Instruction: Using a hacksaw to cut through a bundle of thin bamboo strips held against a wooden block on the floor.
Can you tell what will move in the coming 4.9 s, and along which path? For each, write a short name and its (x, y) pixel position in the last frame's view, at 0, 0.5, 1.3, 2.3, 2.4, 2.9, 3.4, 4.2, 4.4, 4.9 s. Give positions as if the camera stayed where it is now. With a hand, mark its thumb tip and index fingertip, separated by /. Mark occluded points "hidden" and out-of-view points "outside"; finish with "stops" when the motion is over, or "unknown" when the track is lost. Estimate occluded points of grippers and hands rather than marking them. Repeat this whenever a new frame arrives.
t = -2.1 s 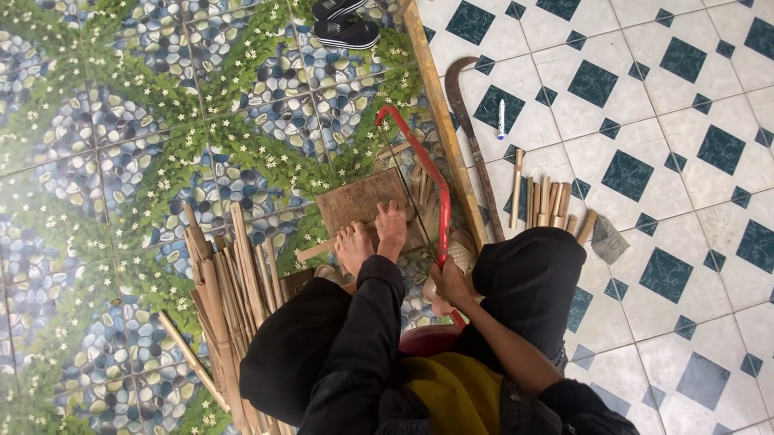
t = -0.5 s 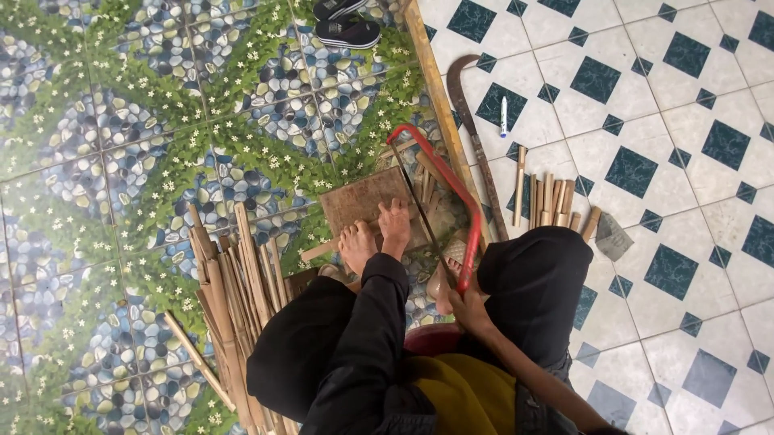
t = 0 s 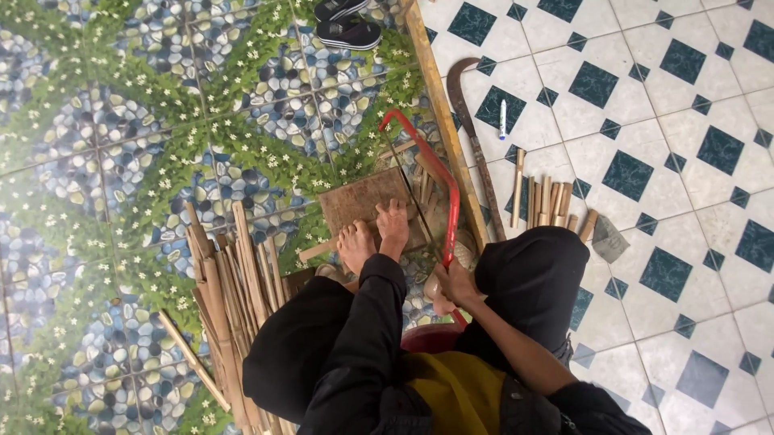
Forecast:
red-framed hacksaw: (450, 181) (464, 199) (465, 218) (461, 203) (445, 185) (473, 218) (438, 179) (449, 186) (442, 179) (476, 221)
left hand: (398, 212)/(399, 204) (401, 203)/(400, 198) (396, 215)/(398, 208) (400, 215)/(404, 211) (398, 214)/(401, 210) (413, 210)/(399, 208) (405, 219)/(397, 209) (374, 210)/(379, 211) (403, 220)/(398, 215) (399, 211)/(389, 206)
right hand: (436, 264)/(440, 267) (442, 294)/(448, 310) (454, 311)/(458, 307) (444, 290)/(448, 296) (432, 266)/(438, 267) (453, 319)/(459, 316) (423, 251)/(434, 250) (431, 268)/(437, 271) (429, 255)/(436, 257) (459, 309)/(461, 318)

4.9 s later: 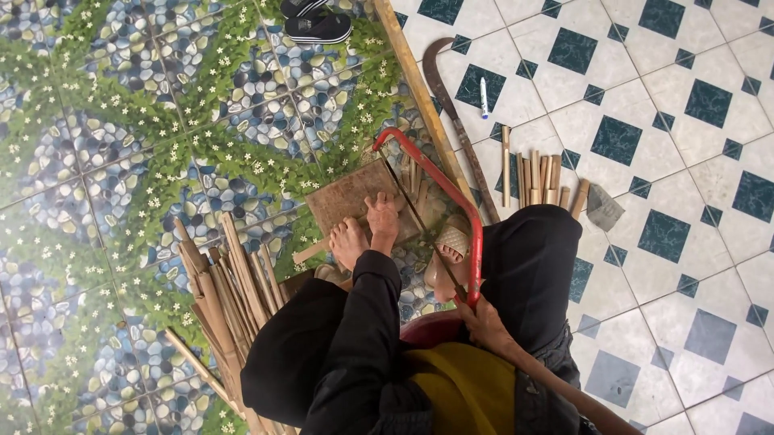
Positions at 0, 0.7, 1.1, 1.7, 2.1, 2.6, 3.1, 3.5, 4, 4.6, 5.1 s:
red-framed hacksaw: (467, 208) (443, 193) (441, 177) (454, 195) (460, 202) (433, 178) (471, 207) (471, 212) (433, 185) (433, 183) (457, 205)
left hand: (390, 206)/(379, 202) (388, 206)/(384, 205) (400, 211)/(388, 202) (394, 217)/(391, 203) (398, 213)/(395, 209) (399, 217)/(390, 207) (385, 203)/(384, 205) (403, 204)/(393, 208) (393, 218)/(391, 209) (394, 212)/(388, 205) (399, 203)/(391, 200)
right hand: (458, 298)/(462, 307) (434, 272)/(435, 252) (427, 259)/(434, 258) (443, 274)/(451, 269) (451, 298)/(453, 289) (428, 254)/(436, 257) (481, 314)/(475, 307) (470, 320)/(469, 314) (430, 264)/(440, 261) (429, 265)/(440, 261) (443, 285)/(447, 283)

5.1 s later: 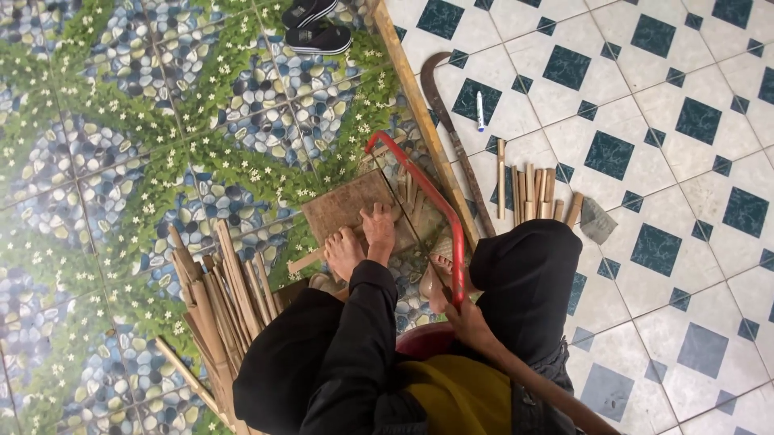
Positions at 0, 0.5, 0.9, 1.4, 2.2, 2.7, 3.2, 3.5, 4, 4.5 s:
red-framed hacksaw: (450, 214) (450, 216) (424, 189) (458, 217) (457, 221) (453, 218) (447, 210) (441, 198) (439, 197) (448, 202)
left hand: (393, 211)/(385, 208) (388, 216)/(386, 212) (382, 219)/(387, 215) (383, 219)/(384, 209) (389, 218)/(390, 206) (390, 216)/(389, 208) (398, 211)/(391, 212) (396, 214)/(390, 212) (388, 220)/(389, 216) (362, 208)/(374, 202)
right hand: (435, 294)/(439, 291) (448, 314)/(444, 294) (427, 266)/(434, 267) (462, 310)/(459, 306) (454, 318)/(459, 320) (453, 315)/(453, 302) (437, 296)/(438, 282) (443, 270)/(437, 279) (431, 271)/(434, 284) (466, 303)/(459, 303)

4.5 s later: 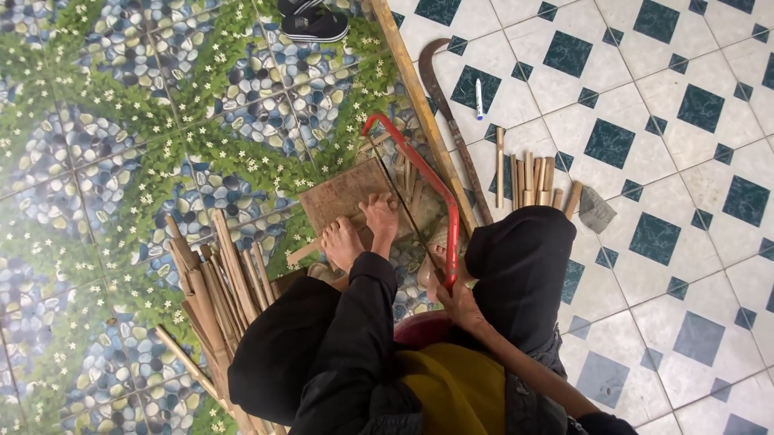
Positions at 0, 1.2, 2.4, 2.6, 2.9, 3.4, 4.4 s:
red-framed hacksaw: (446, 195) (432, 186) (423, 186) (426, 199) (425, 190) (430, 207) (414, 192)
left hand: (358, 201)/(370, 194) (390, 206)/(386, 205) (358, 210)/(379, 197) (377, 203)/(393, 194) (396, 201)/(395, 200) (383, 206)/(388, 206) (357, 207)/(370, 196)
right hand: (464, 295)/(457, 295) (424, 266)/(431, 268) (416, 269)/(430, 261) (421, 284)/(429, 270) (415, 278)/(426, 272) (432, 292)/(440, 296) (425, 284)/(437, 272)

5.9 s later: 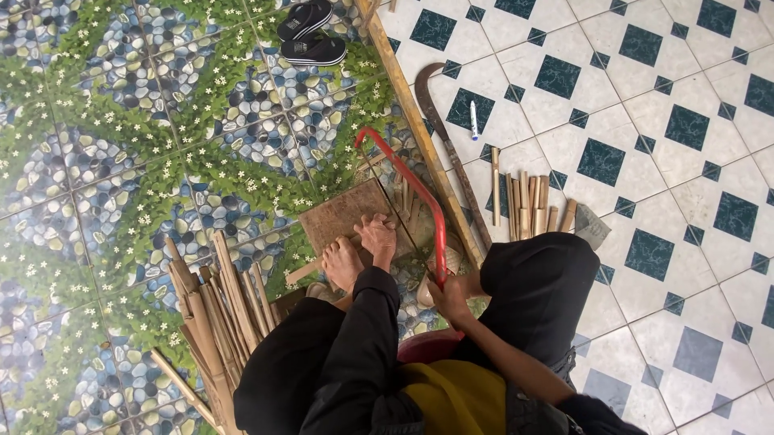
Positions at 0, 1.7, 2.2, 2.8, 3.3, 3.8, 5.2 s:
red-framed hacksaw: (433, 205) (419, 204) (416, 217) (424, 214) (416, 219) stops
left hand: (384, 219)/(383, 224) (356, 225)/(369, 215) (349, 227)/(360, 216) (346, 227)/(355, 220) (346, 231)/(354, 224) (344, 226)/(354, 220) (382, 219)/(389, 216)
right hand: (427, 288)/(433, 290) (425, 282)/(431, 281) (424, 299)/(431, 307) (426, 298)/(433, 304) (425, 299)/(436, 287) (431, 306)/(442, 303) (434, 306)/(444, 300)

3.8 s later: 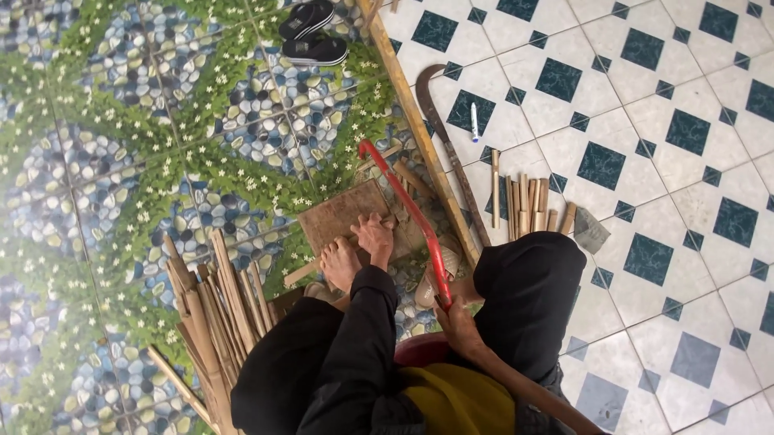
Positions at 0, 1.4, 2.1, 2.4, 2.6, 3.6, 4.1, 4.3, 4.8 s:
red-framed hacksaw: (424, 226) (424, 223) (429, 232) (408, 204) (438, 237) (408, 201) (416, 197) (416, 195) (426, 199)
left hand: (348, 226)/(359, 219) (386, 219)/(394, 216) (361, 231)/(361, 225) (358, 230)/(360, 225) (356, 228)/(361, 225) (391, 215)/(389, 215) (387, 216)/(382, 219) (392, 217)/(387, 221) (356, 226)/(355, 221)
right hand: (434, 307)/(445, 304) (437, 307)/(447, 301) (433, 319)/(441, 307) (414, 274)/(425, 268) (445, 331)/(454, 320) (417, 273)/(429, 267) (420, 275)/(431, 270) (419, 268)/(431, 264) (430, 281)/(440, 278)

